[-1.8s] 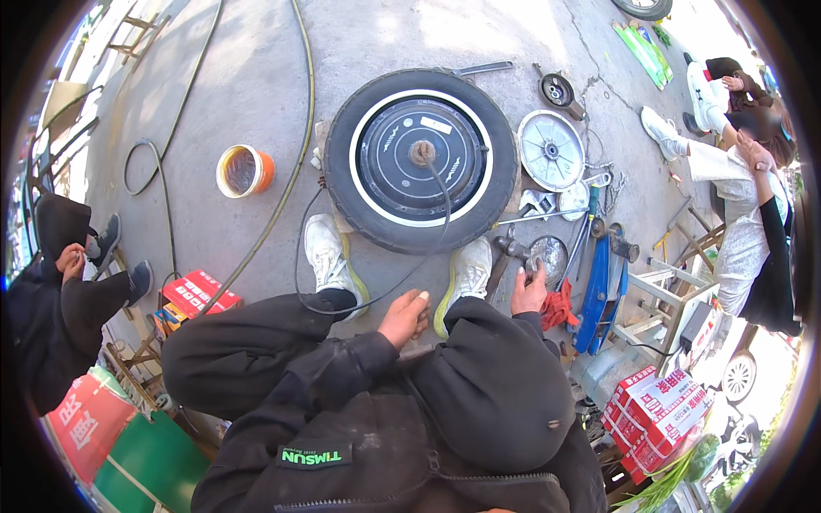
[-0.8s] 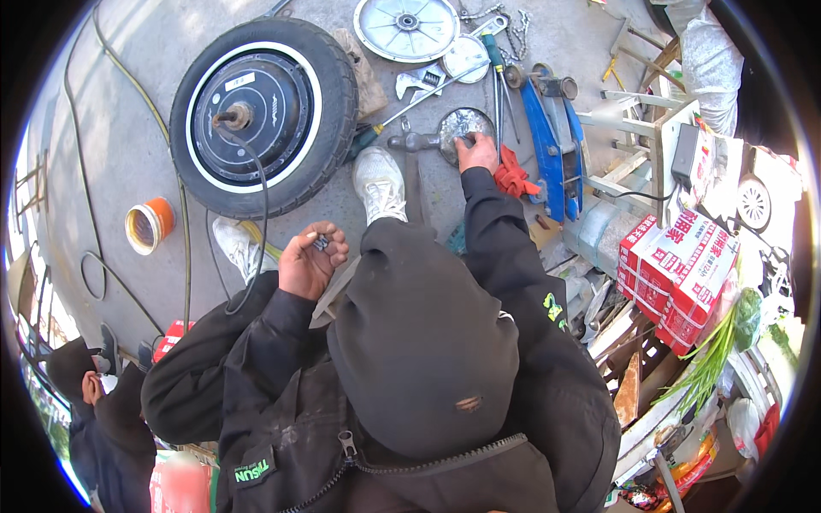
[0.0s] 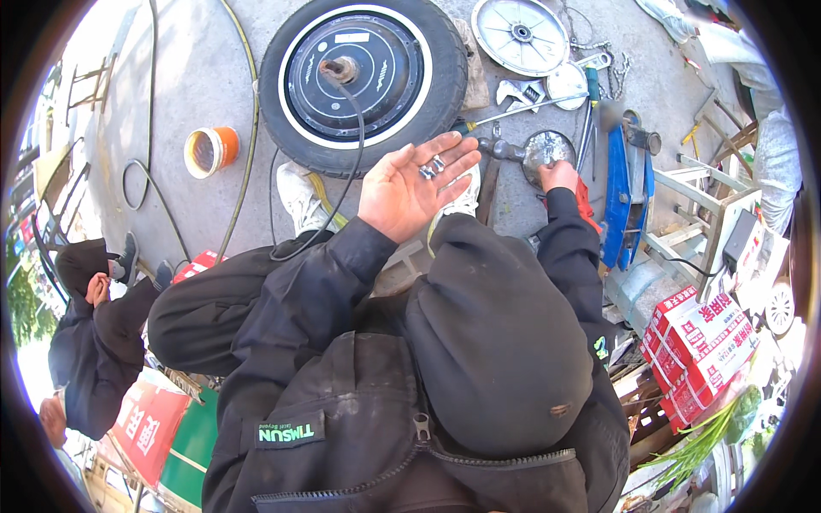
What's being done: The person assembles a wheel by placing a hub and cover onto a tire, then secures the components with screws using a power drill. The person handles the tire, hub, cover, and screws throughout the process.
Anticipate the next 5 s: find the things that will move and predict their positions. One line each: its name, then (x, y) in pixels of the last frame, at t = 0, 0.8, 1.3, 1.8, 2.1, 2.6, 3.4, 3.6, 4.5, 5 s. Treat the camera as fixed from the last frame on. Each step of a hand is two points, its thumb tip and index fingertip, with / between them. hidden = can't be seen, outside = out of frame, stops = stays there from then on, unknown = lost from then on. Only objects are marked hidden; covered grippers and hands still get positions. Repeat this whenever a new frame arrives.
handful of small silver screws: (431, 168) (458, 158) (357, 220) (319, 273) (316, 280) (304, 303) (332, 234) (355, 199) (434, 167) (435, 167)
left hand: (411, 144)/(458, 136) (434, 116)/(494, 110) (290, 189)/(379, 126) (257, 248)/(325, 186) (251, 255)/(316, 199) (239, 279)/(293, 228) (286, 218)/(338, 163) (323, 176)/(374, 138) (411, 132)/(459, 131) (409, 126)/(466, 127)
right hand: (541, 164)/(548, 167) (497, 185)/(489, 166) (673, 164)/(652, 125) (454, 178)/(463, 141) (478, 159)/(485, 122) (449, 140)/(461, 109) (582, 151)/(582, 153) (534, 181)/(540, 181) (537, 155)/(546, 157) (544, 160)/(551, 160)

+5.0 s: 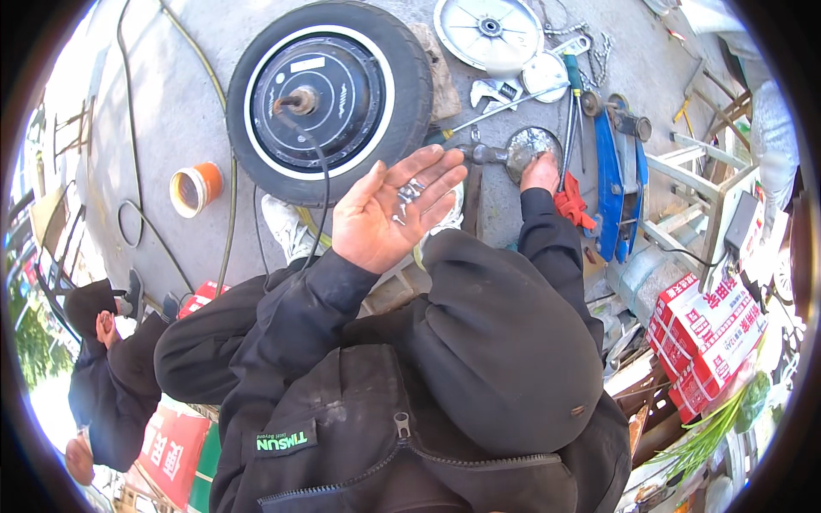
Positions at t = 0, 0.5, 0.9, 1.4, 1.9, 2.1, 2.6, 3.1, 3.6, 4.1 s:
handful of small silver screws: (408, 196) (379, 212) (275, 335) (226, 368) (238, 368) (244, 352) (253, 331) (306, 277) (343, 279) (372, 279)
small silver screw: hidden (584, 146) (305, 374) (216, 437) (250, 227) (279, 203) (272, 331) (729, 204) (536, 187) hidden
left hand: (376, 156)/(439, 149) (318, 171)/(403, 141) (180, 306)/(218, 255) (166, 338)/(150, 326) (171, 335)/(171, 310) (175, 323)/(185, 280) (186, 305)/(202, 256) (285, 241)/(314, 230) (348, 253)/(359, 256) (374, 283)/(387, 260)
right hand: (534, 158)/(542, 157) (589, 149)/(585, 141) (325, 385)/(309, 373) (226, 448)/(214, 417) (252, 265)/(266, 207) (278, 238)/(293, 188) (276, 346)/(270, 318) (702, 217)/(713, 200) (534, 188)/(539, 185) (523, 250)/(542, 238)

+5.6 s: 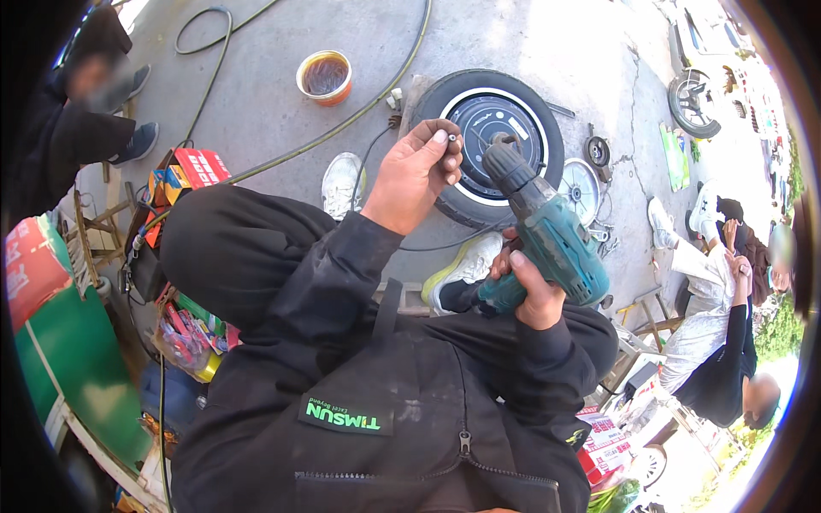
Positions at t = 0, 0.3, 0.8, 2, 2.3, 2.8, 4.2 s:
teal cordless drill: (552, 237) (551, 239) (542, 261) (521, 266) (534, 260) (520, 265) (503, 131)
small silver screw: (452, 137) (452, 136) (454, 145) (444, 170) (451, 157) (450, 153) hidden
left hand: (440, 134)/(454, 131) (439, 131)/(454, 128) (441, 142)/(455, 133) (438, 158)/(449, 162) (440, 145)/(457, 145) (439, 141)/(458, 146) (445, 152)/(451, 139)
right hand: (514, 256)/(515, 232) (510, 256)/(513, 235) (501, 269)/(507, 245) (490, 275)/(498, 248) (494, 272)/(493, 244) (481, 273)/(484, 252) (477, 153)/(486, 151)

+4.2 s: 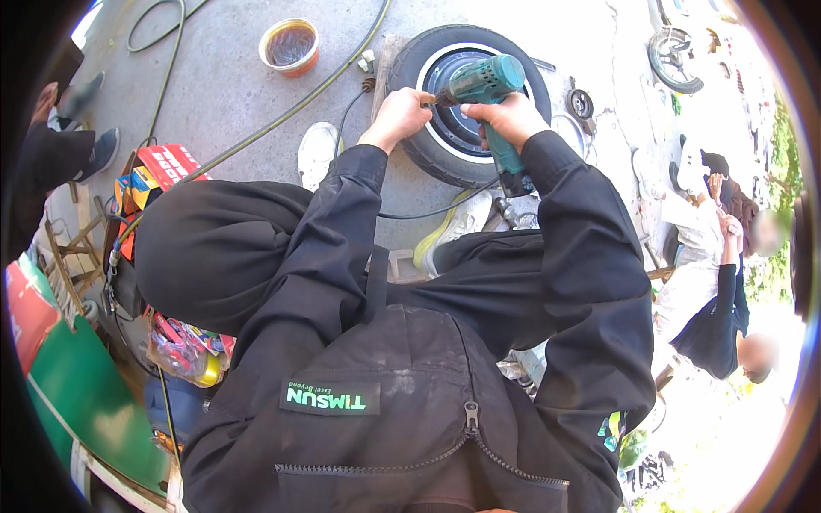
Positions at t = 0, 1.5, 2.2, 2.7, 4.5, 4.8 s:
teal cordless drill: (491, 87) (481, 84) (480, 81) (481, 81) (564, 211) (567, 208)
left hand: (425, 113)/(430, 99) (417, 114)/(399, 133) (416, 114)/(398, 132) (416, 114)/(398, 131) (476, 101)/(486, 107) (477, 104)/(487, 97)
right hand: (463, 111)/(471, 109) (471, 116)/(476, 110) (470, 115)/(475, 109) (469, 113)/(475, 108) (537, 221)/(534, 197) (541, 217)/(538, 194)

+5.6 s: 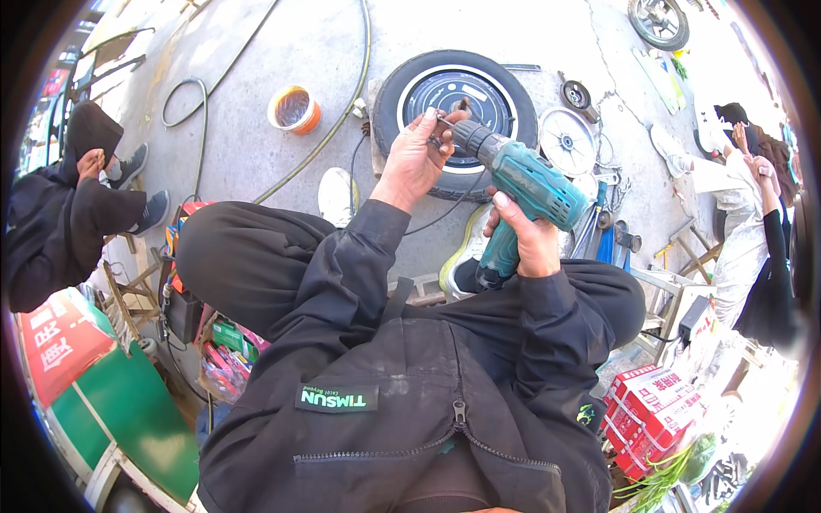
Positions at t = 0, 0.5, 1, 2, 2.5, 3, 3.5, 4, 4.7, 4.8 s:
teal cordless drill: (530, 181) (497, 192) (503, 181) (491, 152) (477, 129) stops
small silver screw: (439, 117) (432, 137) (439, 146) hidden hidden hidden hidden hidden hidden hidden
left hand: (429, 113)/(441, 114) (426, 129)/(437, 135) (433, 141)/(441, 147) (451, 160)/(463, 158) (448, 169)/(460, 175) (450, 169)/(459, 178) stops
right hand: (497, 198)/(496, 184) (479, 211)/(487, 191) (472, 199)/(476, 194) (469, 175)/(476, 169) (468, 160)/(476, 153) (469, 165)/(479, 161) (472, 163)/(481, 158) stops

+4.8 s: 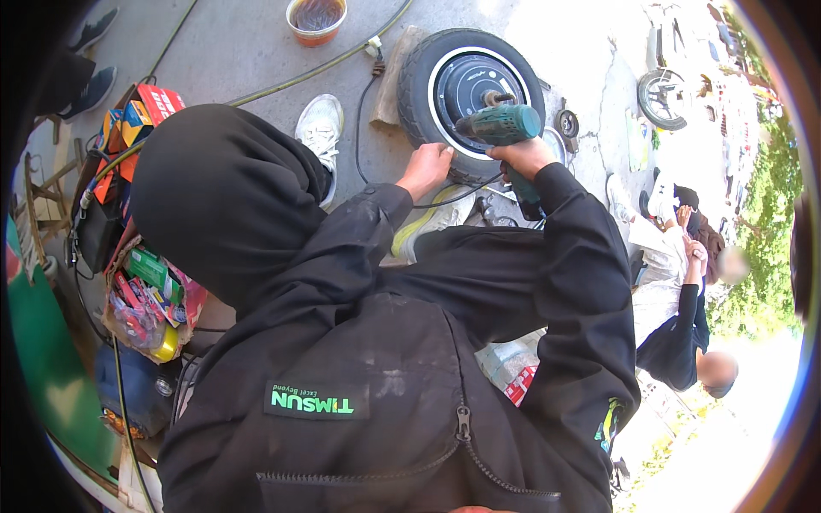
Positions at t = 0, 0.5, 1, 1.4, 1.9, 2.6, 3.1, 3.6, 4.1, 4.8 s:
teal cordless drill: (504, 126) (494, 118) (504, 111) (609, 96) (663, 167) (599, 188) (588, 193) (565, 177) (534, 175) (531, 134)
small silver screw: hidden hidden hidden hidden hidden hidden (535, 66) (530, 67) (522, 76) (474, 79)
left hand: (451, 150)/(450, 158) (408, 182)/(398, 179) (350, 258)/(344, 257) (367, 264)/(359, 262) (410, 224)/(405, 218) (552, 72)/(561, 84) (534, 54)/(544, 61) (526, 54)/(533, 68) (518, 64)/(524, 78) (479, 75)/(477, 78)
right hand: (488, 152)/(492, 146) (481, 144)/(489, 143) (515, 140)/(511, 116) (587, 101)/(588, 84) (642, 157)/(648, 142) (575, 182)/(573, 171) (564, 187)/(562, 173) (541, 171)/(538, 158) (513, 170)/(524, 161) (502, 133)/(503, 129)

